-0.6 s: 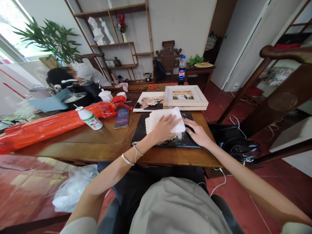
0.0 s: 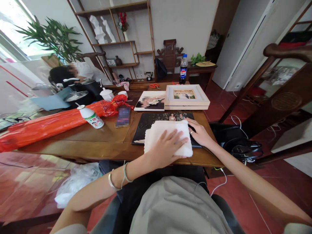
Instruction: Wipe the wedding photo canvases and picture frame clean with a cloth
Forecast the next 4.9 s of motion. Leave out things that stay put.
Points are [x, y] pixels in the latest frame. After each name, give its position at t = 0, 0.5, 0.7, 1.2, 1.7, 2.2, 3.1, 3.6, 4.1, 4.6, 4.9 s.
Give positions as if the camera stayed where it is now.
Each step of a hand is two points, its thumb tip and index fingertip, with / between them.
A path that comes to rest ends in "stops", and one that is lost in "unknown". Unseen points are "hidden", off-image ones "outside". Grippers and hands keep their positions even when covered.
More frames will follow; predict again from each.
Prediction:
white cleaning cloth: [168, 138] [163, 123] [168, 136] [163, 120] [172, 143] [157, 122] [165, 134] [158, 124] [166, 132] [151, 117] [150, 116]
left hand: [184, 156]/[188, 139] [178, 134]/[181, 122] [184, 151]/[187, 136] [177, 129]/[180, 118] [186, 159]/[191, 142] [172, 132]/[174, 120] [181, 151]/[184, 135] [173, 134]/[175, 121] [183, 149]/[186, 134] [163, 126]/[165, 115] [160, 127]/[161, 112]

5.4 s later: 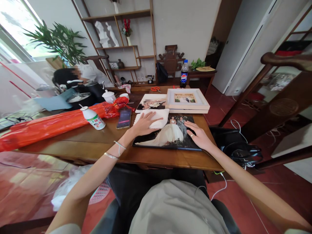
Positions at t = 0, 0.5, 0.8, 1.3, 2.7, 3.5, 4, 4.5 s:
white cleaning cloth: [152, 119] [154, 131] [151, 118] [155, 144] [158, 128] [161, 125] [166, 128] [167, 124]
left hand: [158, 129]/[162, 118] [158, 145]/[165, 132] [158, 127]/[160, 116] [160, 159]/[169, 142] [172, 140]/[177, 130] [175, 134]/[178, 125] [180, 141]/[183, 130] [182, 134]/[185, 123]

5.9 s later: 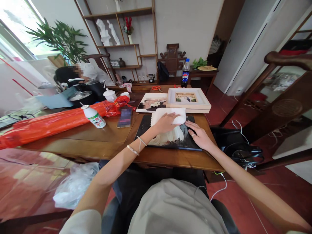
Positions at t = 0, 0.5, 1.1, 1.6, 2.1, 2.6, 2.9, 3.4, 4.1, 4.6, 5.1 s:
white cleaning cloth: [168, 117] [175, 146] [165, 124] [166, 134] [165, 123] [169, 136] [169, 128] [167, 141] [156, 129] [156, 129] [156, 135]
left hand: [180, 124]/[181, 116] [188, 160]/[192, 143] [179, 133]/[181, 123] [180, 147]/[182, 137] [178, 133]/[180, 122] [182, 150]/[186, 138] [176, 136]/[184, 127] [169, 150]/[186, 141] [157, 137]/[169, 127] [162, 136]/[172, 125] [158, 145]/[174, 133]

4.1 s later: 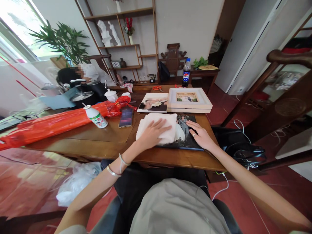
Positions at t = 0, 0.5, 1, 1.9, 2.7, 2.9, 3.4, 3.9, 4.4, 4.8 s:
white cleaning cloth: [157, 129] [157, 129] [158, 135] [163, 140] [166, 139] [164, 131] [176, 125] [168, 137] [149, 125] [145, 122]
left hand: [158, 136]/[170, 127] [163, 135]/[173, 124] [160, 145]/[175, 133] [166, 150]/[179, 136] [172, 151]/[182, 135] [171, 140]/[179, 126] [188, 134]/[190, 120] [175, 148]/[183, 132] [157, 131]/[162, 119] [144, 123]/[150, 115]
right hand: [190, 129]/[184, 123] [190, 130]/[184, 124] [190, 130]/[184, 123] [190, 129]/[184, 123] [190, 129]/[184, 123] [190, 129]/[184, 123] [195, 125]/[191, 119] [196, 122]/[193, 117] [174, 144]/[172, 128] [155, 147]/[156, 130]

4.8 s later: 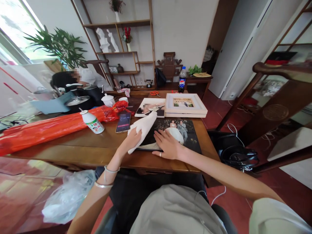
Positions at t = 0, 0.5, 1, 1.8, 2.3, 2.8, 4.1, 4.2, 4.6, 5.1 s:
white cleaning cloth: [143, 127] [145, 129] [143, 125] [135, 115] [161, 136] [155, 136] [152, 135] [152, 132] [152, 130] [149, 129]
dark wedding photo canvas with white back: [167, 134] [168, 135] [170, 138] [217, 109] [194, 133] [177, 135] [168, 135] stops
left hand: [142, 128]/[148, 121] [151, 139]/[151, 126] [137, 132]/[135, 122] [138, 137]/[141, 132] [165, 157]/[168, 158] [154, 150]/[159, 151] [155, 150]/[154, 150] [154, 145]/[152, 147] [154, 136]/[161, 125] [153, 137]/[158, 124]
right hand: [153, 153]/[155, 135] [147, 152]/[148, 142] [149, 146]/[144, 140] [243, 106]/[239, 99] [212, 136]/[216, 130] [203, 137]/[202, 140] [212, 149]/[213, 155] [213, 149]/[212, 148] [195, 132]/[191, 128] [204, 135]/[201, 129]

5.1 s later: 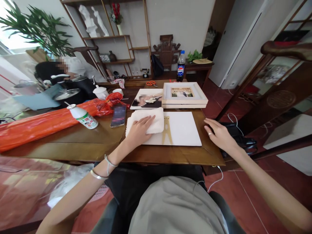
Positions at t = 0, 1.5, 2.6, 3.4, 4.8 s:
white cleaning cloth: [145, 122] [146, 129] [148, 117] [149, 117] [148, 130]
left hand: [150, 131]/[155, 116] [147, 139]/[157, 130] [157, 126]/[157, 123] [158, 126]/[158, 123] [148, 144]/[151, 144]
right hand: [204, 127]/[200, 120] [184, 128]/[183, 120] [183, 128]/[182, 120] stops

